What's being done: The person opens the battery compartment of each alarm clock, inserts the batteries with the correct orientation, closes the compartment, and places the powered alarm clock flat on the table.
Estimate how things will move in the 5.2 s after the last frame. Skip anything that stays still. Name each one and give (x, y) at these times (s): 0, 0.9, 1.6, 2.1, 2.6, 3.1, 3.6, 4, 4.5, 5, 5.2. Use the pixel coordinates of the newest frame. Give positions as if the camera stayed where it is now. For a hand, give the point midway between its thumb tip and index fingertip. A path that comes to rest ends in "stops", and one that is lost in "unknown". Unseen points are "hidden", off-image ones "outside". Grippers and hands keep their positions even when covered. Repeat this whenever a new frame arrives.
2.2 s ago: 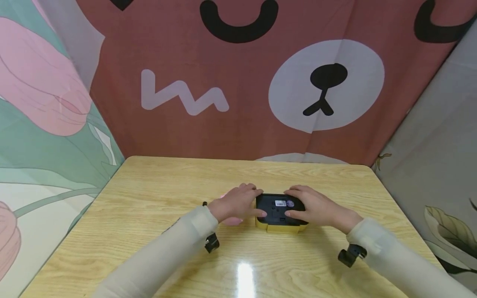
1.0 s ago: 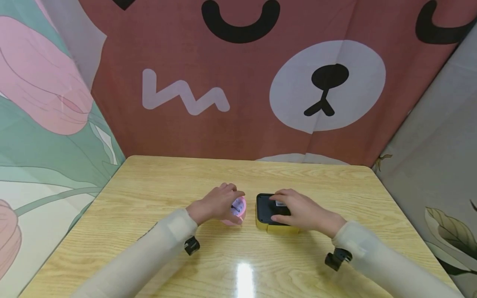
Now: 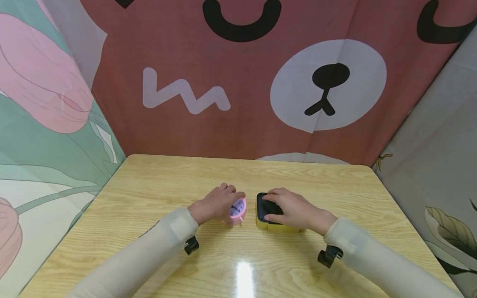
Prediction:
left hand: (243, 211) (238, 207) (230, 208) (228, 209) (227, 209) (231, 206) (238, 205) (238, 207) stops
right hand: (265, 208) (262, 209) (260, 210) (256, 212) stops

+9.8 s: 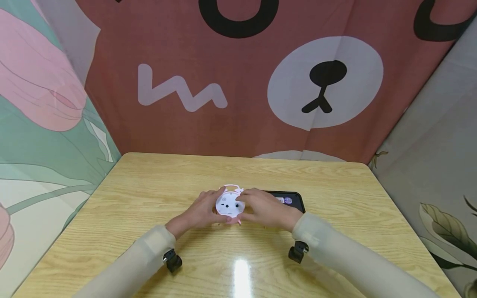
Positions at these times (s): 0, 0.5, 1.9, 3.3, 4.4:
right hand: (238, 210) (233, 209) (235, 212) (230, 217) (241, 208)

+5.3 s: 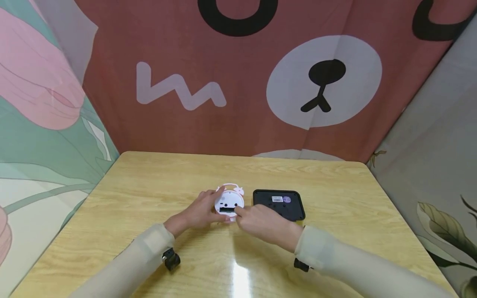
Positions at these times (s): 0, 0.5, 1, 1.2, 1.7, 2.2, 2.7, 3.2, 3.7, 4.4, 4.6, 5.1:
white battery compartment cover: hidden (236, 234) (239, 244) (239, 247) (238, 249) (246, 248) stops
left hand: (228, 202) (228, 202) (228, 202) (227, 203) (228, 202) (228, 203) (228, 202) (228, 202) (228, 202) (215, 191) (210, 192) (203, 203)
right hand: (247, 222) (249, 235) (251, 248) (251, 250) (249, 251) (244, 229) (240, 207) stops

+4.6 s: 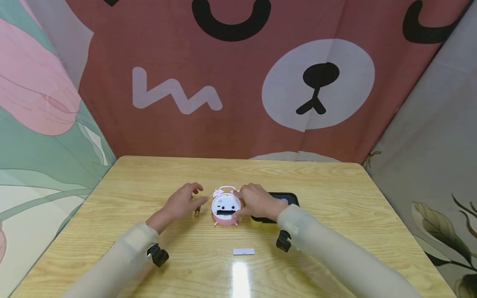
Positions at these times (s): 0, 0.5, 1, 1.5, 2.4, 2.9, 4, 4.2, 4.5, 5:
black and gold battery: (198, 210) (198, 204) (199, 203) (199, 202) (204, 189) (215, 195) (224, 204) (225, 205) (226, 206) (230, 211)
left hand: (207, 195) (201, 206) (200, 209) (200, 207) (209, 191) (220, 198) (230, 209) stops
right hand: (234, 206) (234, 207) (240, 214) stops

